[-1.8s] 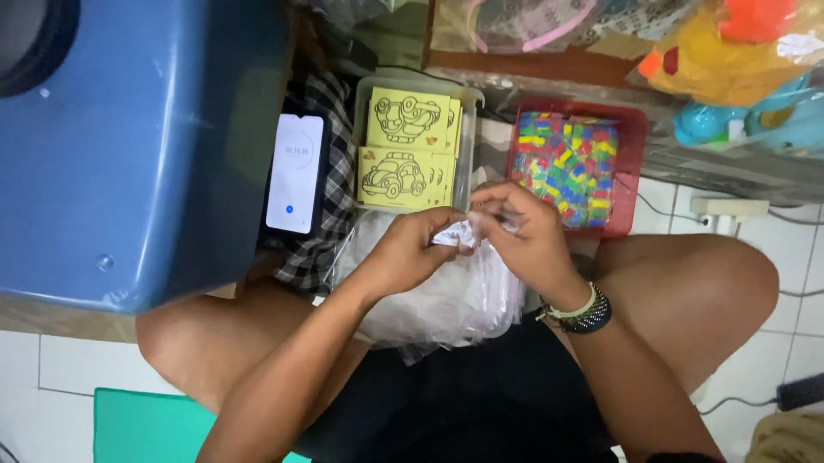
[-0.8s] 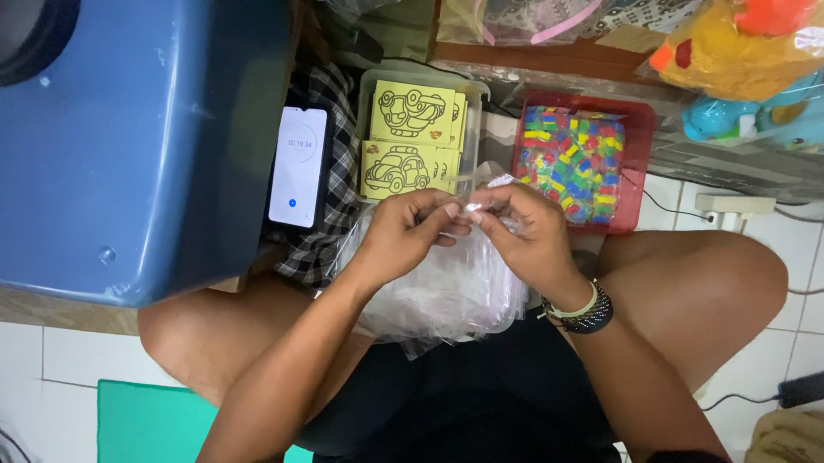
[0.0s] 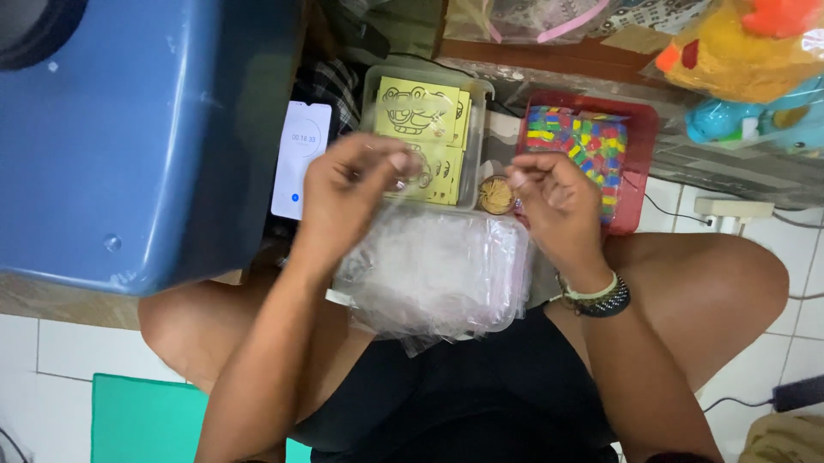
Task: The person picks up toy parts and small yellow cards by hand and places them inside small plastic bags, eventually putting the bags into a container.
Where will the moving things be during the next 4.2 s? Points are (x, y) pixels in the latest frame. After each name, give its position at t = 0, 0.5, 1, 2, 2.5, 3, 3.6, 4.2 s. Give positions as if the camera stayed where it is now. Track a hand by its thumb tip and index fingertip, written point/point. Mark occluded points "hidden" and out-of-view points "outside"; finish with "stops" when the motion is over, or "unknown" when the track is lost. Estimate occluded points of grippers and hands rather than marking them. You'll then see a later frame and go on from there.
small clear plastic bag: (415, 144) (385, 129) (374, 111) (382, 123) (386, 129) (395, 161) (453, 203) (449, 209)
yellow card with car drawing: (417, 109) (417, 109) (417, 109) (408, 110) (410, 116) (495, 134) (504, 154) (494, 173)
left hand: (409, 162)/(408, 146) (369, 150)/(373, 135) (361, 144)/(366, 129) (370, 142)/(376, 129) (371, 144)/(377, 132) (382, 158)/(388, 147) (445, 212)/(451, 205) (447, 212)/(448, 208)
right hand: (511, 176)/(511, 158) (428, 152)/(429, 121) (439, 140)/(440, 123) (415, 154)/(413, 111) (409, 165)/(411, 121) (510, 110)/(517, 110) (561, 137)/(572, 131) (539, 135)/(526, 140)

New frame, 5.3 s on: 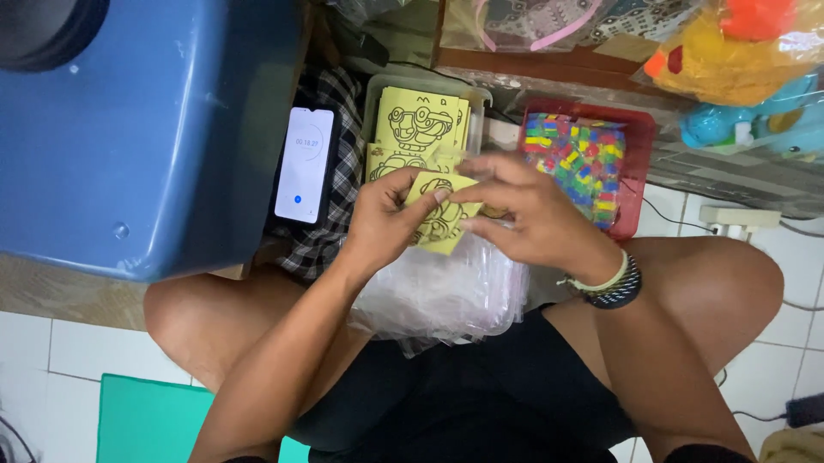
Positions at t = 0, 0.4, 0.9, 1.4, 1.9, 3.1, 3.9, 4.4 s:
small clear plastic bag: (444, 199) (438, 209) (445, 193) (446, 196) (453, 197) (443, 167) (478, 187) (678, 179)
yellow card with car drawing: (440, 211) (436, 227) (443, 207) (446, 212) (452, 215) (441, 178) (478, 188) (677, 180)
left hand: (438, 196)/(439, 195) (438, 194)/(443, 188) (444, 187)/(443, 164) (430, 180)/(442, 179) (437, 190)/(449, 177) (424, 175)/(426, 169) (436, 188)/(432, 176) (431, 244)/(432, 235)
right hand: (471, 211)/(460, 192) (471, 215)/(456, 186) (472, 195)/(473, 186) (472, 183)/(477, 200) (481, 167)/(485, 192) (475, 176)/(478, 168) (501, 162)/(504, 154) (699, 158)/(702, 156)

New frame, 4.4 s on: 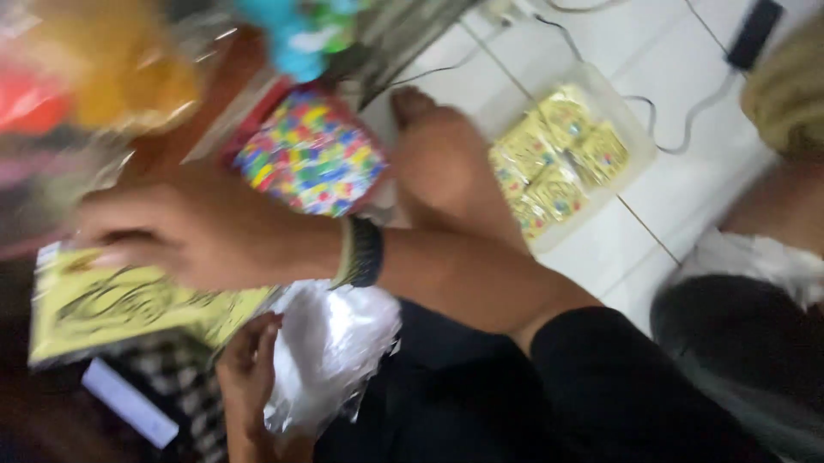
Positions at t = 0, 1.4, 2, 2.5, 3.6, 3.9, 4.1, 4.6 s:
small clear plastic bag: (103, 302) (561, 131) (398, 220) (137, 362) (104, 352) (111, 357) (72, 399) (42, 407)
yellow card with car drawing: (103, 305) (561, 131) hidden hidden hidden hidden hidden hidden
left hand: (273, 331)/(272, 320) (293, 316)/(282, 306) (261, 350)/(260, 340) (128, 375)/(119, 372) (144, 354)/(133, 343) (135, 364)/(124, 352) (68, 387)/(44, 382) (38, 408)/(11, 403)
right hand: (108, 256)/(105, 254) (561, 138)/(568, 125) outside (140, 347)/(134, 340) (115, 363)/(74, 340) (119, 371)/(118, 362) (104, 305)/(90, 306) (203, 271)/(179, 266)

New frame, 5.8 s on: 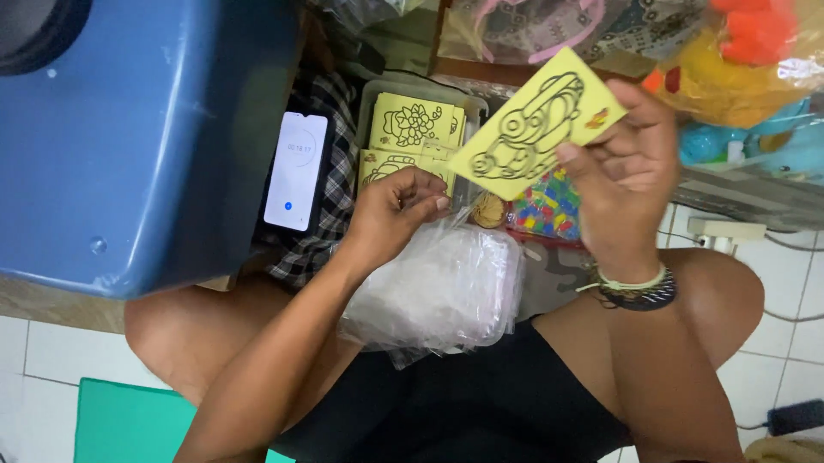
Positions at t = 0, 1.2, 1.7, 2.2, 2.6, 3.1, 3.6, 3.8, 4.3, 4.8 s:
small clear plastic bag: (447, 212) (453, 211) (449, 205) (443, 203) (437, 216) (455, 191) (443, 179) (440, 169) (424, 162) (424, 164)
yellow card with car drawing: (537, 125) (494, 135) (465, 173) (430, 220) (426, 232) (440, 214) (428, 199) (426, 190) (414, 186) (414, 187)
left hand: (441, 206)/(442, 196) (448, 218)/(457, 204) (444, 210)/(445, 201) (438, 209)/(445, 196) (438, 214)/(445, 196) (440, 218)/(442, 207) (428, 198)/(431, 187) (424, 189)/(424, 177) (413, 181)/(411, 174) (416, 183)/(412, 175)
right hand: (563, 152)/(620, 89) (533, 151)/(571, 104) (510, 159)/(517, 131) (458, 205)/(454, 182) (465, 207)/(459, 188) (478, 183)/(479, 180) (527, 173)/(525, 170) (501, 249)/(504, 237) (498, 231)/(501, 216) (482, 225)/(484, 224)

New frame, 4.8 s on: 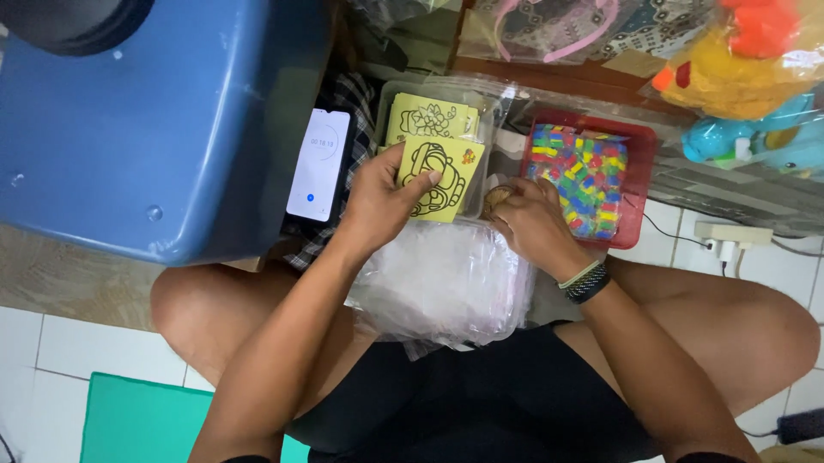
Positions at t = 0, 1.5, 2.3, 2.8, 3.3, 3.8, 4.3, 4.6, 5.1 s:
small clear plastic bag: (445, 157) (476, 205) (472, 188) (465, 179) (466, 180) (473, 198) (485, 209) (482, 208) (487, 196)
yellow card with car drawing: (438, 177) (472, 212) (458, 202) (453, 195) (453, 196) (466, 205) (477, 216) (474, 215) (477, 206)
strip of multicolored toy pieces: hidden hidden hidden (568, 175) (595, 166) (552, 149) (523, 201) (512, 204) (495, 211)
left hand: (438, 175)/(433, 168) (464, 218)/(462, 209) (455, 200)/(456, 192) (453, 192)/(451, 192) (452, 195)/(452, 186) (456, 207)/(454, 192) (467, 219)/(466, 207) (470, 217)/(470, 209) (471, 207)/(471, 207)
right hand: (494, 223)/(496, 222) (520, 177)/(523, 171) (593, 135)/(592, 123) (562, 193)/(560, 180) (615, 165)/(608, 157) (572, 179)/(583, 170) (529, 205)/(516, 188) (510, 204)/(507, 183) (523, 202)/(540, 150)

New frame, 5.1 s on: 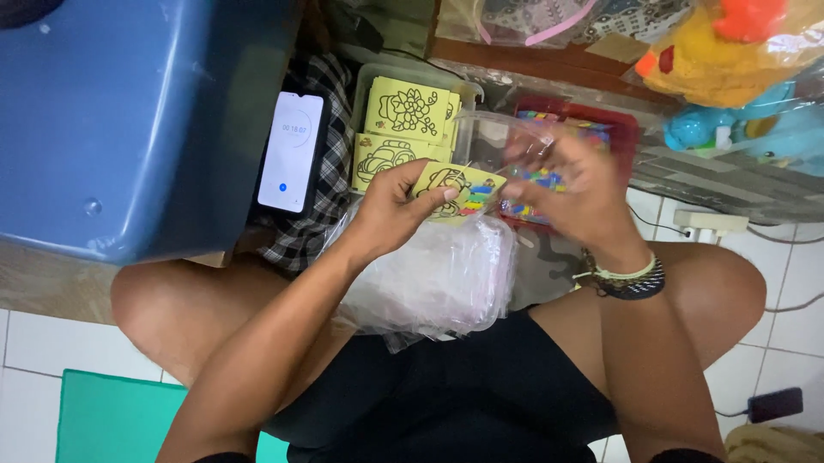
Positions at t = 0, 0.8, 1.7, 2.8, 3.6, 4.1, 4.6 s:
small clear plastic bag: (467, 183) (469, 189) (452, 187) (454, 186) (464, 181) (494, 157) (594, 134)
yellow card with car drawing: (457, 193) (467, 201) (451, 192) (454, 187) (464, 181) (493, 159) (594, 134)
strip of multicolored toy pieces: (476, 198) (461, 220) (443, 213) hidden (466, 208) (497, 189) (588, 187)
left hand: (451, 194)/(451, 194) (452, 185)/(449, 145) (436, 174)/(448, 153) (437, 178)/(438, 169) (430, 175)/(432, 165) (428, 172)/(428, 166) (429, 230)/(431, 210)
right hand: (504, 188)/(521, 133) (507, 163)/(496, 175) (488, 173)/(484, 151) (484, 174)/(486, 170) (489, 166)/(495, 168) (520, 151)/(525, 155) (614, 147)/(618, 134)

